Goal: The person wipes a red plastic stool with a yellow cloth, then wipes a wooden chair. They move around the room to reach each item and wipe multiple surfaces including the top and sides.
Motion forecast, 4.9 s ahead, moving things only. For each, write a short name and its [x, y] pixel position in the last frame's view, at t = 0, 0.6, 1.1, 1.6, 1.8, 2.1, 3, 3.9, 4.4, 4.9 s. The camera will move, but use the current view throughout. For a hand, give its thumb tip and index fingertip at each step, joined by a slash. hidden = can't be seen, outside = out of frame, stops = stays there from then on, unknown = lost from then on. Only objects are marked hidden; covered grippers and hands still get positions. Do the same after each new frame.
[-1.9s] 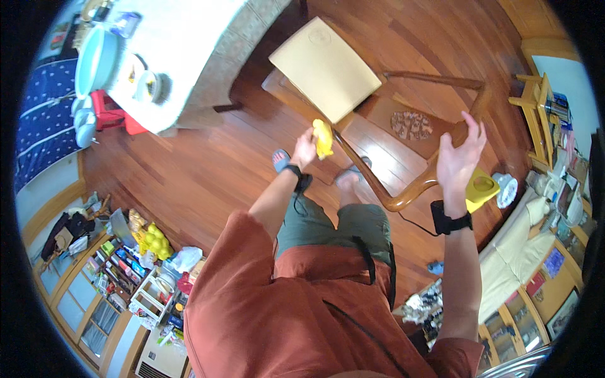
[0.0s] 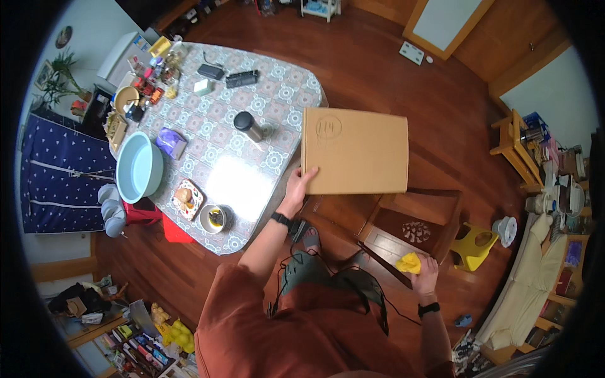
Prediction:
yellow cloth: [408, 264] [407, 261] [408, 261] [406, 261] [405, 262] [392, 252] [313, 202] [327, 202] [353, 166] [338, 225]
flat cardboard box: [354, 151] [294, 99] [270, 104] [265, 110] stops
left hand: [313, 169]/[308, 169] [274, 122]/[280, 130] [253, 131]/[259, 139] [287, 174]/[279, 175] [368, 245]/[372, 242] [380, 247]/[390, 242] [320, 216]/[318, 202] [322, 217]/[332, 206] [354, 183]/[360, 170] [332, 237]/[344, 231]
right hand: [415, 268]/[418, 254] [413, 266]/[417, 252] [414, 267]/[417, 253] [412, 267]/[416, 252] [409, 267]/[412, 251] [395, 265]/[404, 242] [440, 243]/[448, 225] stops

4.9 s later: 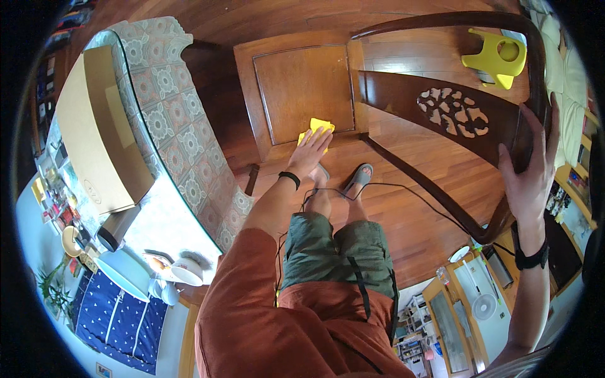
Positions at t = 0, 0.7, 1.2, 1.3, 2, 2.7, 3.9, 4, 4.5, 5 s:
yellow cloth: [319, 130] [336, 65] [331, 57] [334, 43] [352, 128] [348, 48] [251, 102] [256, 129] [310, 144] [348, 145]
left hand: [323, 151]/[331, 133] [341, 88]/[351, 72] [339, 82]/[346, 64] [344, 62]/[349, 43] [353, 146]/[363, 128] [346, 66]/[362, 49] [251, 101]/[240, 89] [255, 124]/[251, 116] [299, 140]/[301, 138] [346, 146]/[347, 141]
right hand: [516, 143]/[526, 104] [513, 147]/[524, 108] [513, 147]/[523, 107] [514, 145]/[524, 105] [519, 142]/[521, 106] [526, 139]/[523, 105] [522, 131]/[524, 99] stops

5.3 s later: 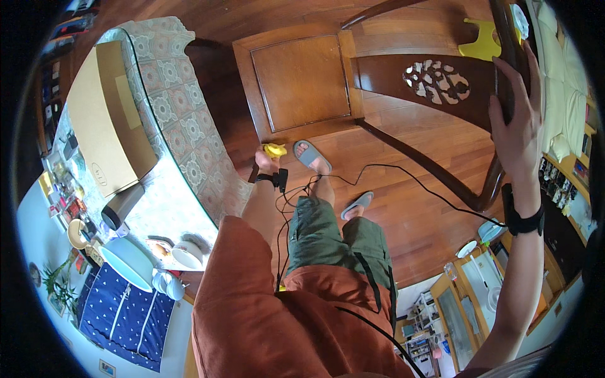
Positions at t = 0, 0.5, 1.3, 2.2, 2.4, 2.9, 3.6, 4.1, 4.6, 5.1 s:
yellow cloth: [274, 150] [240, 84] [324, 31] [328, 38] [313, 66] [345, 91] [294, 169] [268, 227] [470, 301] [573, 194]
left hand: [259, 144]/[267, 141] [228, 74]/[232, 73] [338, 22]/[347, 21] [350, 55]/[358, 55] [327, 82]/[338, 74] [370, 110]/[367, 110] [288, 162]/[284, 154] [237, 216]/[250, 207] [458, 325]/[482, 302] [572, 199]/[584, 175]
right hand: [504, 94]/[498, 58] [508, 103]/[499, 63] [508, 103]/[504, 64] [509, 107]/[504, 72] [508, 107]/[504, 72] [507, 102]/[502, 68] [489, 92]/[494, 61] [481, 91]/[497, 58] [501, 257]/[501, 243] [543, 208]/[541, 198]

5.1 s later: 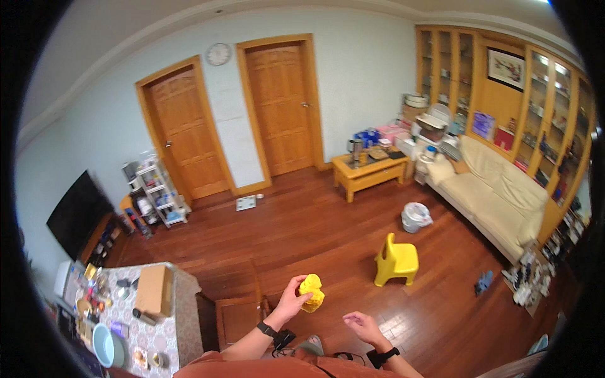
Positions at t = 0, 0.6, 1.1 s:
yellow cloth: [310, 292] [381, 268] [417, 261]
left hand: [313, 294]/[308, 278] [381, 275]/[386, 257] [410, 258]/[412, 245]
right hand: [346, 321]/[345, 319] [376, 278]/[383, 270] [422, 260]/[417, 255]

